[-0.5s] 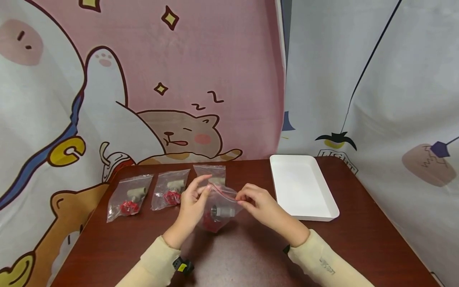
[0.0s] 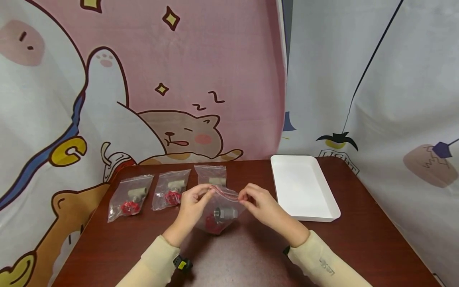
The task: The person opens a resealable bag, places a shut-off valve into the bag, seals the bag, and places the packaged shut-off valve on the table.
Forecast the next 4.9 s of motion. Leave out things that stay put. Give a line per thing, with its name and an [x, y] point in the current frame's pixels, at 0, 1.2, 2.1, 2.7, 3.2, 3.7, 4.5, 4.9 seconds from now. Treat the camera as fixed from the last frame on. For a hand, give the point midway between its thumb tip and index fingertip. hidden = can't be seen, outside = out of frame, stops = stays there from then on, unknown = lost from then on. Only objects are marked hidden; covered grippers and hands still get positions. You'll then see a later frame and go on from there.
left hand: [219, 189] [226, 193] stops
right hand: [244, 202] [231, 195] [229, 195] [228, 196] [235, 199] stops

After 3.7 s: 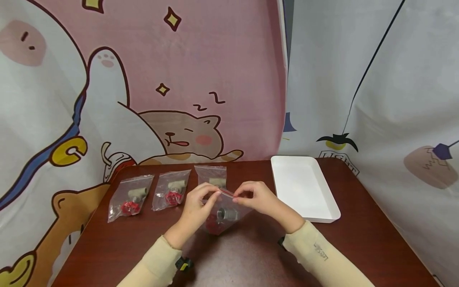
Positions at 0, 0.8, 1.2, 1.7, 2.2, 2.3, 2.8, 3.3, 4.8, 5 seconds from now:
right hand: [238, 200] [237, 200] [237, 200] [237, 200] [245, 202] [245, 202] [247, 204] [252, 205] [257, 206] [257, 207]

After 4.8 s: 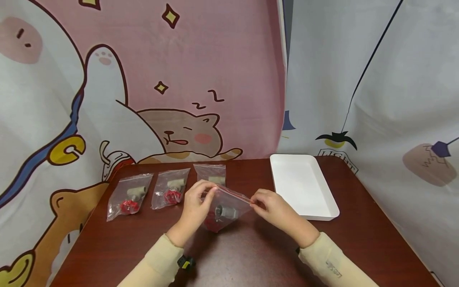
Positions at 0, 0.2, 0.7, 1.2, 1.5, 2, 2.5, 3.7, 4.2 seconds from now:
clear resealable plastic bag: [224, 209] [225, 209] [226, 208] [226, 209] [226, 208] [229, 210] [233, 213] [237, 205] [246, 195]
grey shut-off valve with red handwheel: [221, 217] [221, 217] [221, 216] [222, 216] [221, 216] [225, 214] [232, 215] [234, 210] [249, 202]
left hand: [223, 189] [223, 189] [225, 189] [225, 188] [223, 187] [224, 193] [233, 216] [235, 199] [245, 191]
right hand: [256, 205] [257, 205] [259, 205] [260, 207] [259, 206] [260, 207] [263, 208] [333, 196] [342, 202]

